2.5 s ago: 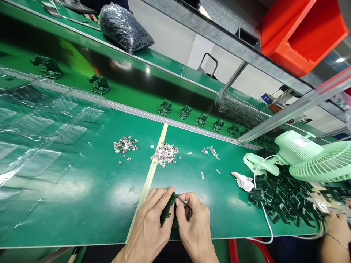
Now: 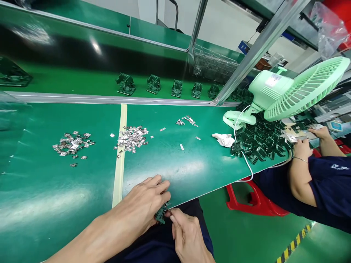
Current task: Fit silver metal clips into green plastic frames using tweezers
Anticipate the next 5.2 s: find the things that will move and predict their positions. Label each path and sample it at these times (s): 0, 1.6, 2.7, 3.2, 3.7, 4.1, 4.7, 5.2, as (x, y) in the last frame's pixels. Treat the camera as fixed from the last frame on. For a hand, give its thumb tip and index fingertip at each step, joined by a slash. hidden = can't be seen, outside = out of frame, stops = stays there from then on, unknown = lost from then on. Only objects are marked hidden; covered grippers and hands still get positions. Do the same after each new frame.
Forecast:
green plastic frame: (161, 213) (42, 42) (86, 68) stops
green plastic frame: hidden outside hidden hidden (130, 191) (132, 200) (125, 211) (123, 218)
tweezers: (169, 213) hidden (188, 148) (187, 152) (187, 159) (159, 186) (156, 186) (154, 189)
long silver metal clip: (182, 147) (182, 147) (182, 147) (182, 149) hidden hidden hidden (145, 204)
left hand: (152, 210)/(160, 209) (84, 67)/(74, 63) unknown

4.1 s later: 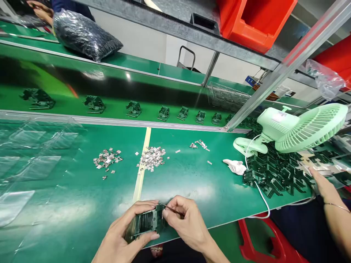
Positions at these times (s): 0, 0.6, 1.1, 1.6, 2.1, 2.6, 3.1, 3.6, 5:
green plastic frame: (148, 221) (143, 232) (142, 239) (142, 235) (143, 234) (143, 224) (143, 217) (146, 210) (162, 198)
tweezers: (173, 210) (171, 210) (169, 213) (169, 214) (169, 212) (161, 221) (159, 214) (168, 158) (164, 192)
long silver metal clip: hidden hidden (158, 227) (157, 225) (155, 223) (154, 220) (153, 215) hidden hidden
left hand: (156, 230)/(153, 212) (152, 241)/(151, 221) (152, 247)/(153, 225) (153, 241)/(151, 220) (153, 241)/(150, 221) (142, 227)/(141, 212) (141, 217)/(143, 204) (151, 218)/(141, 190) (148, 207)/(144, 184)
right hand: (164, 211)/(169, 217) (158, 220)/(163, 220) (166, 226)/(164, 228) (160, 221)/(162, 223) (159, 223)/(163, 222) (166, 224)/(155, 226) (168, 218)/(156, 216) (169, 159)/(169, 159) (166, 191)/(165, 196)

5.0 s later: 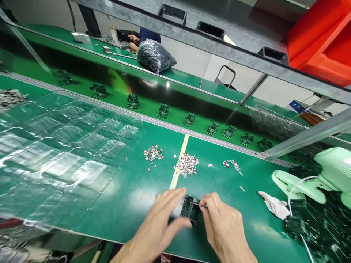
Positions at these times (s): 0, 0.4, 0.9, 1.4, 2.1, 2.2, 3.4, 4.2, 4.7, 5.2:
green plastic frame: (192, 209) (192, 209) (192, 209) (192, 209) (193, 213) (194, 213) (195, 220) (196, 226) (201, 231) (200, 259)
tweezers: (201, 205) (212, 212) (200, 235) (207, 239) (209, 215) (209, 213) (209, 213) (213, 223) (220, 229) outside
small silver metal clip: (155, 167) (151, 170) (189, 232) (198, 237) (201, 211) (201, 209) hidden hidden hidden hidden
left hand: (183, 214)/(183, 189) (152, 169)/(150, 173) (183, 229)/(182, 236) unknown
right hand: (204, 205)/(201, 209) (210, 212)/(207, 213) (188, 232)/(189, 235) (199, 235)/(199, 241) (209, 216)/(204, 223) (208, 213)/(204, 219) (207, 213)/(205, 221) (206, 215)/(204, 222) (213, 222)/(212, 231) outside

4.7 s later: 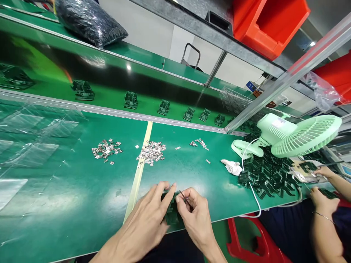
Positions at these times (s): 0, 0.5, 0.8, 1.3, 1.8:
green plastic frame: (172, 207) (175, 230) (175, 229) (174, 232) (172, 231)
tweezers: (185, 200) (178, 233) (177, 232) (178, 234) (173, 235)
left hand: (165, 215)/(177, 186) (162, 227)/(172, 229) (164, 228)/(171, 233) (162, 228)/(170, 230) (162, 228)/(170, 230)
right hand: (178, 197)/(179, 204) (179, 237)/(170, 244) (180, 235)/(170, 246) (183, 240)/(172, 242) (178, 242)/(167, 244)

